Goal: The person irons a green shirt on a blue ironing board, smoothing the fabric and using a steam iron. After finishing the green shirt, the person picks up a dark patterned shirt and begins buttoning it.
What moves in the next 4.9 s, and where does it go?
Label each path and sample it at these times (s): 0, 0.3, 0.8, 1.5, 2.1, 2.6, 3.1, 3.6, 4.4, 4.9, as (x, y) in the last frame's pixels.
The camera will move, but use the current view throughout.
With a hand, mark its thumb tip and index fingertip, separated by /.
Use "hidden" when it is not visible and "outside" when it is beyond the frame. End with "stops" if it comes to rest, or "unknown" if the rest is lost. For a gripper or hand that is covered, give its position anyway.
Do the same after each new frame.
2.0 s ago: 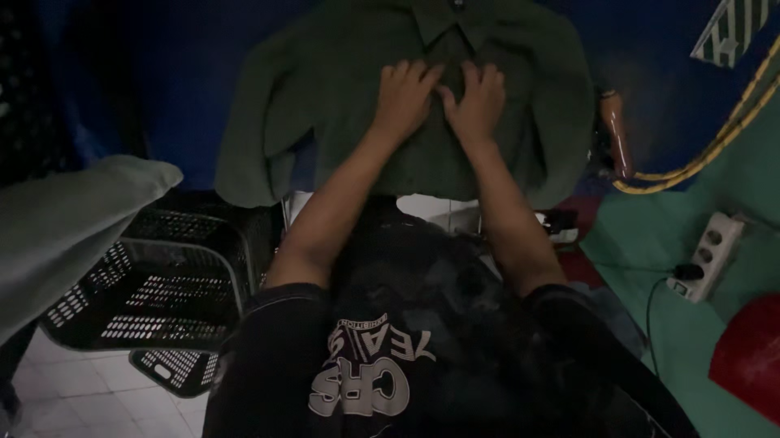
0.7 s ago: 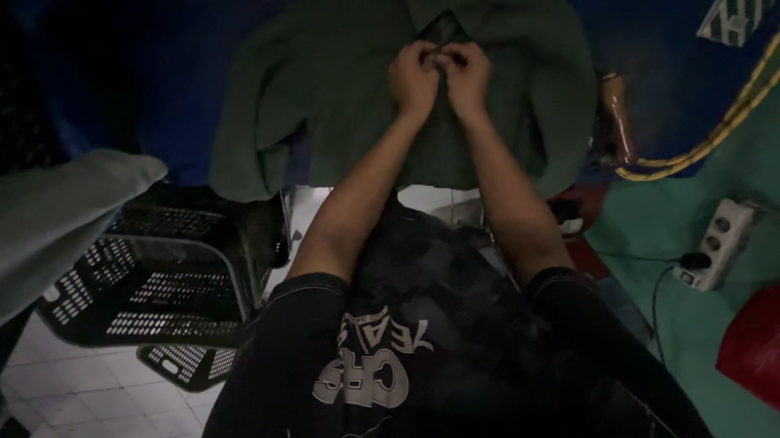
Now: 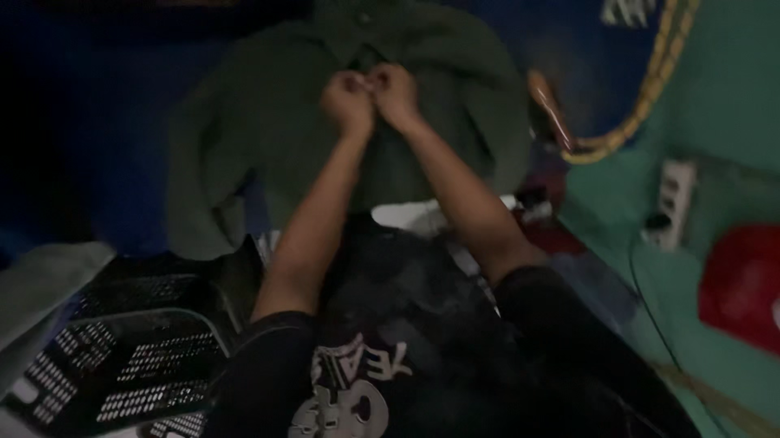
green long-sleeved shirt: (375, 140) (375, 135) (370, 128) (366, 132) (370, 138) (366, 137) (368, 132) (364, 139) (375, 131) (373, 123)
left hand: (360, 71)/(355, 64) (356, 66)/(336, 32) (359, 133)/(357, 113) (358, 154)/(354, 136) (373, 142)/(370, 134) (370, 144)/(366, 136) (367, 142)/(362, 135) (266, 170)/(240, 171) (247, 90)/(217, 78) (358, 145)/(353, 127)
right hand: (364, 68)/(365, 68) (360, 62)/(360, 63) (392, 122)/(396, 117) (376, 154)/(388, 137) (375, 146)/(379, 136) (373, 146)/(369, 140) (369, 145)/(372, 144) (441, 145)/(447, 133) (484, 59)/(505, 45) (384, 140)/(395, 122)

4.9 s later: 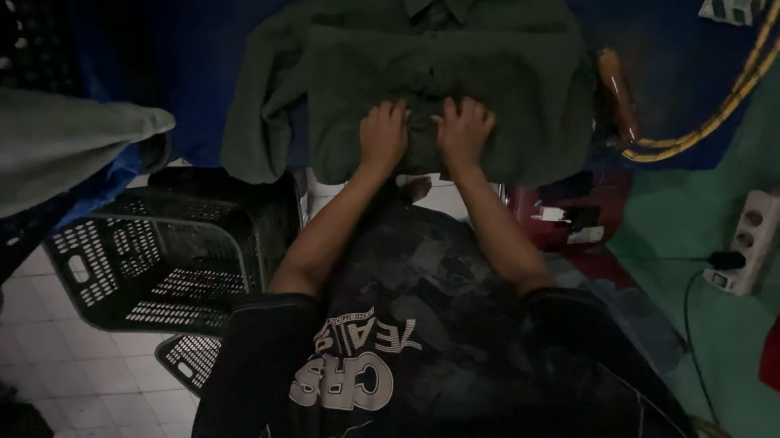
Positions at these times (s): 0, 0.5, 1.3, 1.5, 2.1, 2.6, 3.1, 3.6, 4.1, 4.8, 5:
left hand: (407, 114)/(406, 95) (409, 105)/(412, 96) (418, 105)/(418, 100) (419, 98)/(416, 95) (429, 96)/(418, 97) (426, 94)/(418, 93) (411, 102)/(412, 84) (412, 97)/(408, 86) (418, 99)/(418, 86) (417, 98)/(402, 56) (424, 96)/(418, 68)
right hand: (435, 115)/(449, 98) (470, 88)/(472, 85) (429, 106)/(426, 99) (430, 108)/(427, 100) (425, 107)/(428, 99) (435, 110)/(430, 101) (420, 119)/(423, 106) (425, 114)/(424, 103) (423, 112)/(430, 107) (423, 109)/(426, 104) (431, 99)/(434, 97)

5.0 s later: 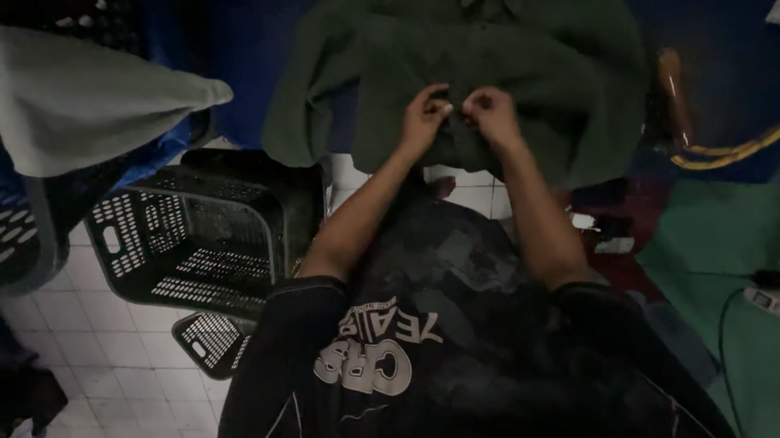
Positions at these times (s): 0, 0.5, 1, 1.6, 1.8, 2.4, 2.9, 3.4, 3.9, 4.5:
green long-sleeved shirt: (466, 83) (454, 80) (453, 64) (455, 63) (456, 60) (457, 62) (462, 61) (464, 64) (464, 67) (472, 56)
left hand: (459, 98)/(456, 69) (428, 145)/(435, 122) (424, 112)/(432, 94) (448, 121)/(446, 113) (450, 118)/(451, 112) (445, 123)/(442, 113) (446, 120)/(437, 113) (454, 119)/(435, 134) (454, 133)/(451, 135) (395, 95)/(372, 82)
right hand: (466, 100)/(469, 99) (450, 139)/(458, 125) (456, 116)/(465, 106) (444, 121)/(451, 110) (447, 125)/(448, 117) (444, 123)/(447, 118) (451, 123)/(450, 119) (456, 112)/(456, 110) (454, 129)/(460, 128) (553, 113)/(573, 87)

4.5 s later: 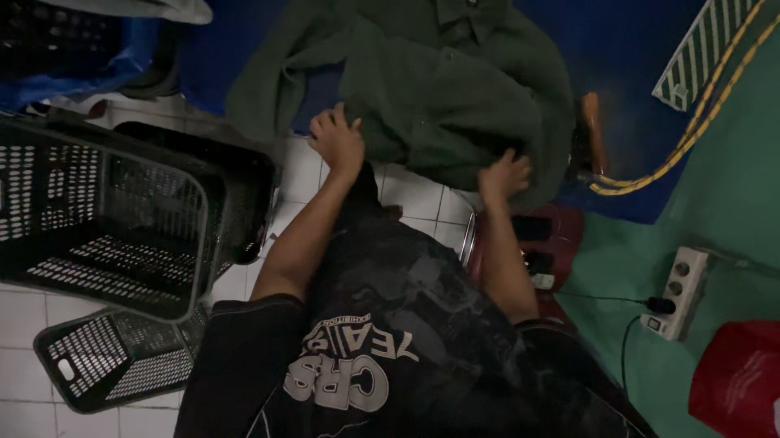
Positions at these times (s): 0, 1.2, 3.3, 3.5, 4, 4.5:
green long-sleeved shirt: (433, 97) (409, 126) (428, 74) (423, 68) (412, 78) (408, 103)
left hand: (359, 115)/(340, 97) (374, 12)/outside outside outside (268, 84)/(256, 80) (260, 98)/(248, 93)
right hand: (494, 161)/(511, 143) (578, 108)/(623, 108) (291, 208)/(296, 185) (356, 170)/(360, 160) (492, 152)/(509, 142) (505, 203)/(520, 201)

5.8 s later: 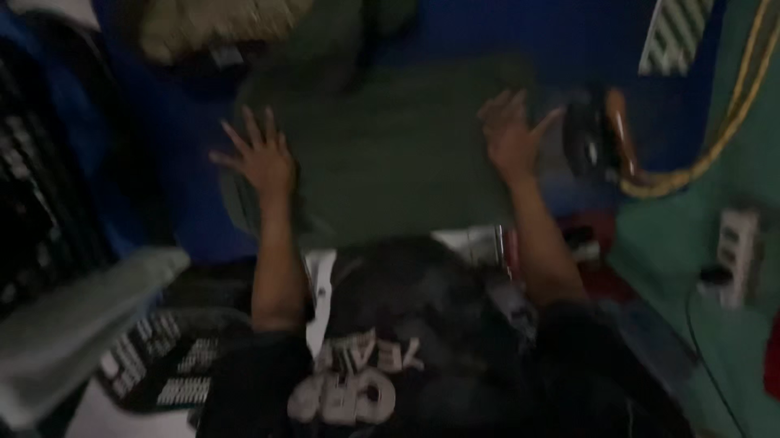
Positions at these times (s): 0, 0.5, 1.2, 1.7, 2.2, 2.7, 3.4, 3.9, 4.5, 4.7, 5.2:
steam iron with wooden handle: (603, 134) (603, 134) (460, 193) (477, 128) (396, 94) (352, 126) (293, 169) (349, 224) (597, 157) (621, 161) (621, 161)
left hand: (281, 137)/(267, 109) (337, 154)/(333, 129) (331, 131)/(313, 104) (243, 82)/(226, 74) unknown
right hand: (495, 120)/(499, 91) (562, 145)/(604, 125) (473, 191)/(452, 163) (496, 116)/(487, 94) (423, 95)/(401, 73) (382, 125)/(356, 105) (326, 148)/(298, 136) (364, 204)/(351, 201) (592, 170)/(643, 124) (576, 117)/(616, 86) (525, 61)/(535, 31)

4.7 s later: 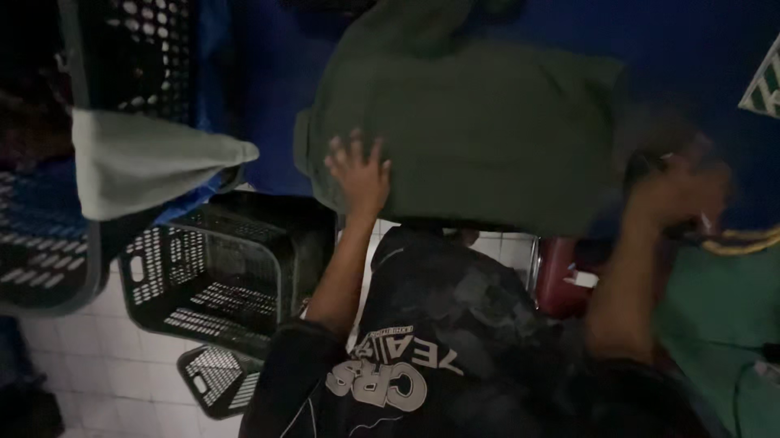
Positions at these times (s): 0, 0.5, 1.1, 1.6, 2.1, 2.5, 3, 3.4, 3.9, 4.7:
green long-sleeved shirt: (463, 131) (463, 131) (460, 149) (445, 149) (451, 156) (456, 156) (456, 156) (454, 162) (457, 165) (447, 172)
left hand: (390, 161)/(379, 138) (366, 62)/(349, 38) (418, 75)/(427, 63) (362, 141)/(344, 139) (386, 137)/(369, 138) (365, 139)/(357, 134) (361, 164)/(353, 164) (346, 179)/(330, 175) (338, 126)/(320, 106) (342, 90)/(315, 96)
right hand: (646, 148)/(697, 122) (607, 78)/(624, 52) (590, 107)/(588, 96) (574, 136)/(572, 115) (570, 158)/(578, 138) (584, 155)/(587, 138) (587, 152)/(591, 134) (589, 155)/(586, 146) (592, 174)/(593, 165) (592, 143)/(600, 134)

